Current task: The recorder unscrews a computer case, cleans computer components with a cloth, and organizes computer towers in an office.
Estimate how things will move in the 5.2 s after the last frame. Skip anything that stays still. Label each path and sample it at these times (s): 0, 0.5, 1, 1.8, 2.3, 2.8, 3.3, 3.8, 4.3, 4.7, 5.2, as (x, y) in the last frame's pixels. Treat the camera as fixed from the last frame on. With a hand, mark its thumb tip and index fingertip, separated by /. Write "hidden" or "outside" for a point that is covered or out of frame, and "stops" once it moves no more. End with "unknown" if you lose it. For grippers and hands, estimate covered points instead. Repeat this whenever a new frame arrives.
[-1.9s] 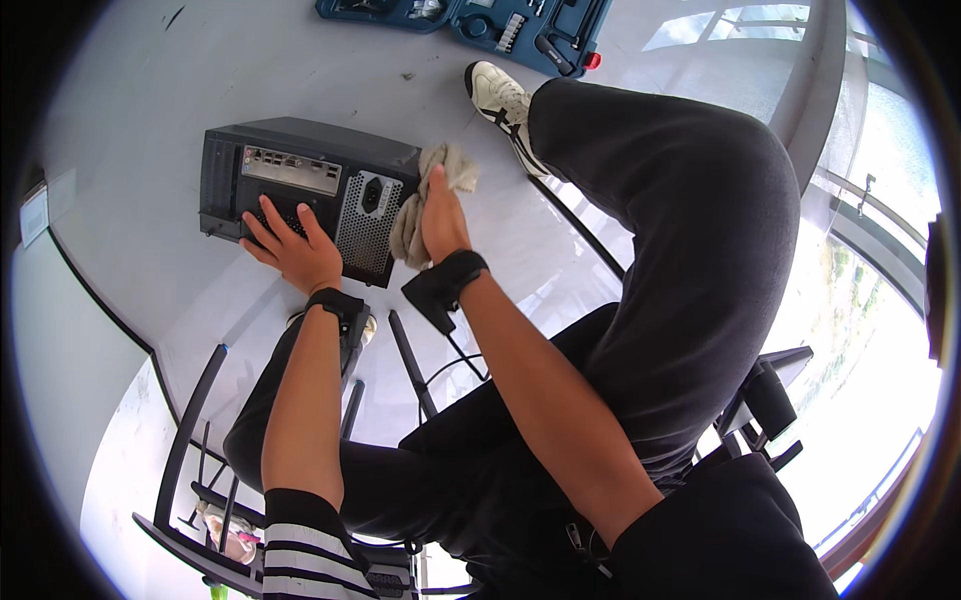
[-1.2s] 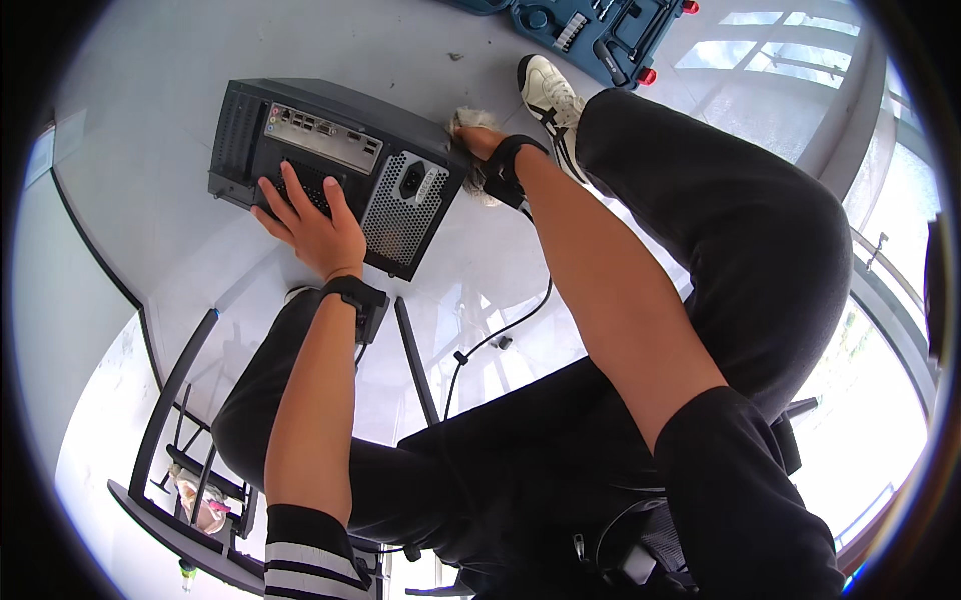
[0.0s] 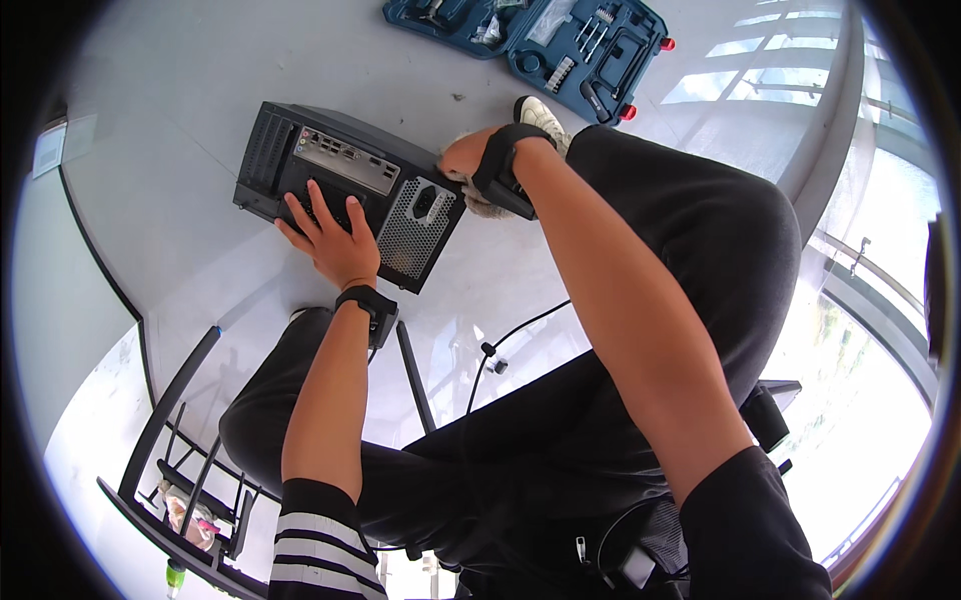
black computer tower with perforated rear panel: (350, 192) (328, 191) (301, 263) (293, 280) (361, 198) (298, 158) hidden hidden hidden hidden hidden
beige cleaning cloth: (478, 183) (405, 35) (46, 367) (129, 519) stops
left hand: (351, 194)/(311, 179) (362, 190)/(321, 172) (319, 259)/(328, 254) (245, 316)/(262, 309) (243, 218)/(291, 203) (230, 210)/(263, 180) unknown
right hand: (457, 173)/(470, 181) outside unknown

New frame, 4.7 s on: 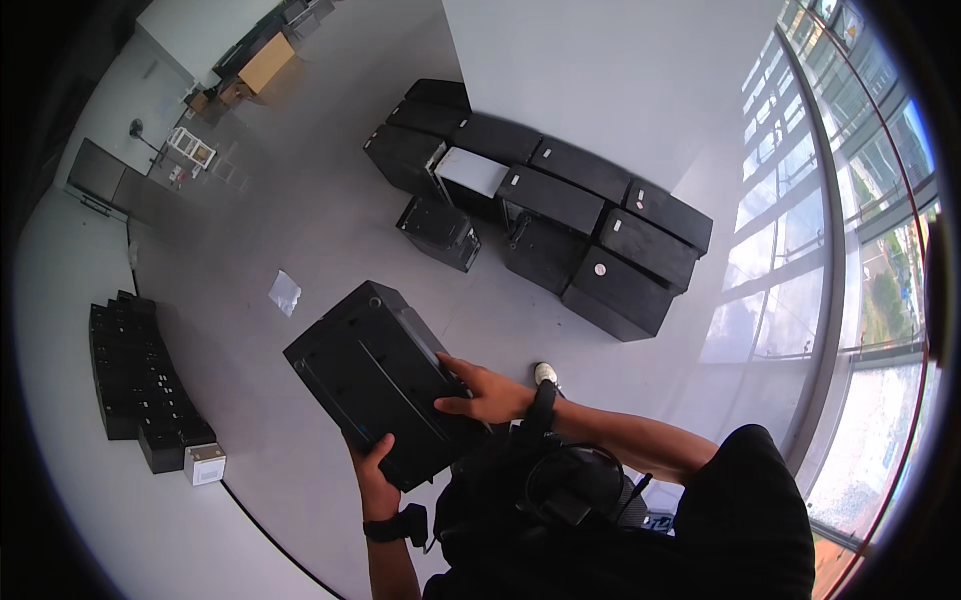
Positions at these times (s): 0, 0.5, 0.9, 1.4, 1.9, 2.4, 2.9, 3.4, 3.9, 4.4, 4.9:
black computer tower with perforated rear panel: (387, 384) (300, 219) (335, 201) (399, 200) (397, 195) (397, 195) (397, 195) (397, 195) (397, 195) hidden hidden
left hand: (389, 436)/(359, 405) (295, 240)/(286, 243) (339, 214)/(328, 220) (395, 210)/(389, 220) (346, 264)/(352, 267) (312, 362)/(320, 367) (342, 348)/(353, 355) (344, 284)/(351, 289) (337, 320)/(344, 318) (322, 389)/(330, 388) (259, 408)/(265, 406)
right hand: (437, 398)/(440, 352) (320, 219)/(334, 204) (348, 190)/(362, 185) (405, 203)/(421, 192) (475, 248)/(479, 250) (468, 206)/(470, 213) (367, 116)/(368, 119) (303, 12)/(305, 23) (212, 91)/(217, 98) (154, 169)/(157, 171) (102, 274)/(102, 275)

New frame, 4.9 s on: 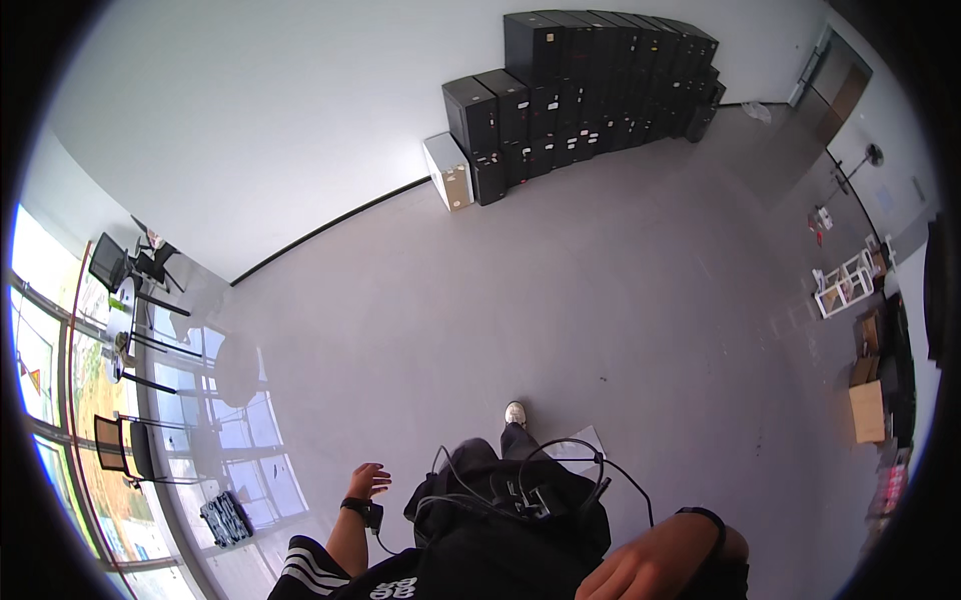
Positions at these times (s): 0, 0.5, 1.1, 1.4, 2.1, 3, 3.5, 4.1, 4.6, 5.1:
white computer tower: (449, 171) (449, 171) (449, 171) (449, 171) (442, 165) (459, 187) (429, 268) (428, 397) (470, 496) (493, 530)
left hand: (374, 464)/(380, 464) (358, 385)/(365, 390) (387, 155)/(389, 162) (394, 146)/(393, 151) (447, 145)/(445, 146) (459, 159)/(459, 162) (443, 230)/(457, 242) (461, 363)/(473, 377) (509, 489)/(522, 490) (530, 524)/(536, 523)
right hand: outside (596, 182)/(583, 182) (555, 204)/(553, 208) (505, 189)/(503, 195) (456, 172)/(465, 184) (455, 213)/(452, 219) (395, 292)/(393, 306) (382, 413)/(378, 417) (428, 514)/(425, 509) (453, 547)/(450, 542)

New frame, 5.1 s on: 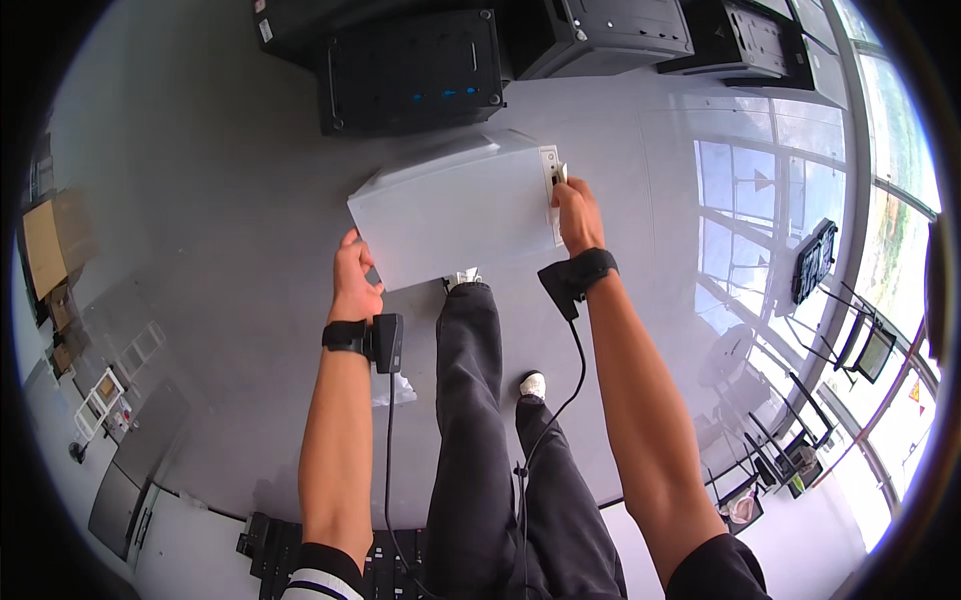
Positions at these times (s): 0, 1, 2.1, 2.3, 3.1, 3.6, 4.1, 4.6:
white computer tower: (458, 207) (445, 118) stops
left hand: (369, 241)/(362, 209) (383, 439)/(390, 432) (540, 453)/(540, 441) (529, 494)/(521, 486) (610, 473)/(610, 458) (574, 507)/(572, 494) (522, 566)/(522, 561) (468, 572)/(472, 569)
right hand: (561, 179)/(561, 172) (745, 245)/(744, 266) unknown

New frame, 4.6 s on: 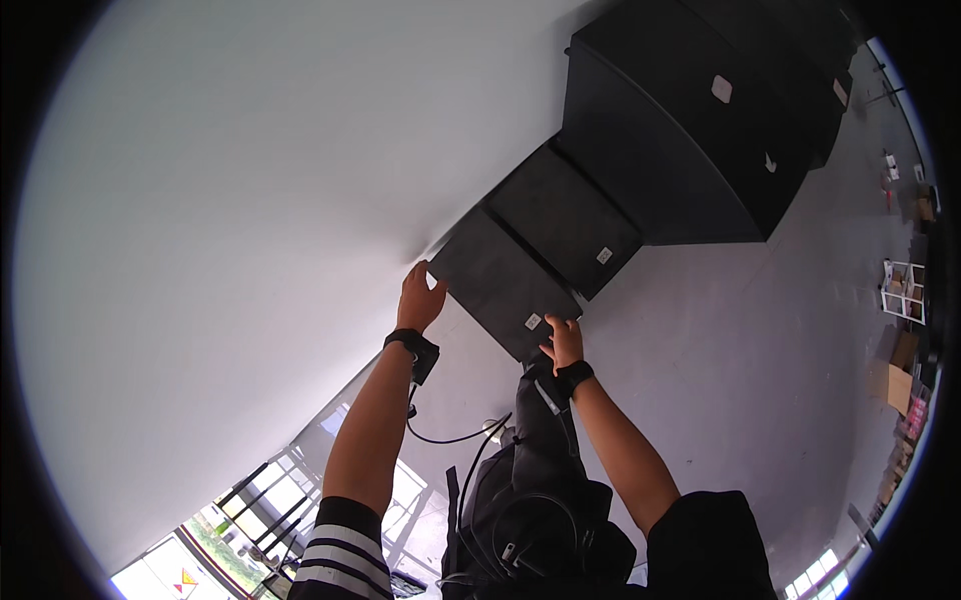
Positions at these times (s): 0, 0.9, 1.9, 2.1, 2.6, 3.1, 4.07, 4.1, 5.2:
black computer tower with white sticker: (503, 285) (457, 372) (363, 572) (367, 587) outside outside outside outside (354, 564)
left hand: (441, 275)/(422, 255) (401, 384)/(405, 381) (382, 597)/(392, 589) outside outside outside outside outside/(356, 599) (297, 572)/(285, 569)
right hand: (547, 315)/(559, 317) (509, 371)/(520, 358) (336, 560)/(335, 549) (342, 580)/(339, 567) outside/(333, 599) outside outside outside (334, 594)/(336, 599)

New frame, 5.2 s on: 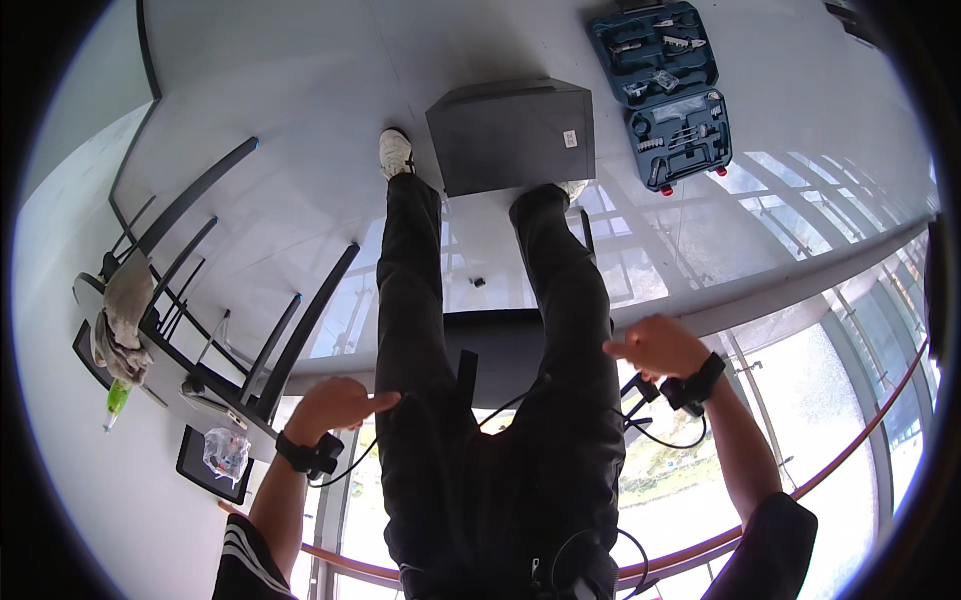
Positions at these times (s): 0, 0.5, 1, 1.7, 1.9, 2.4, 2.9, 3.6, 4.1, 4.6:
smartphone in a light case: (215, 408) (215, 408) (215, 408) (215, 408) (215, 408) (215, 408) (191, 384) (179, 356) (171, 350) (178, 371)
left hand: (394, 393)/(350, 421) (398, 474)/(377, 479) (431, 451)/(416, 454) (471, 383)/(465, 378) (434, 417)/(430, 414) (340, 446)/(343, 441) (200, 371)/(169, 390) (188, 348)/(157, 361) (193, 359)/(162, 362) (183, 362)/(159, 372)
right hand: (608, 341)/(642, 365) (577, 441)/(597, 447) (612, 451)/(628, 454) (582, 383)/(578, 375) (529, 561)/outside outside outside (654, 300)/(646, 279) (791, 331)/(799, 315) (647, 290)/(671, 236)

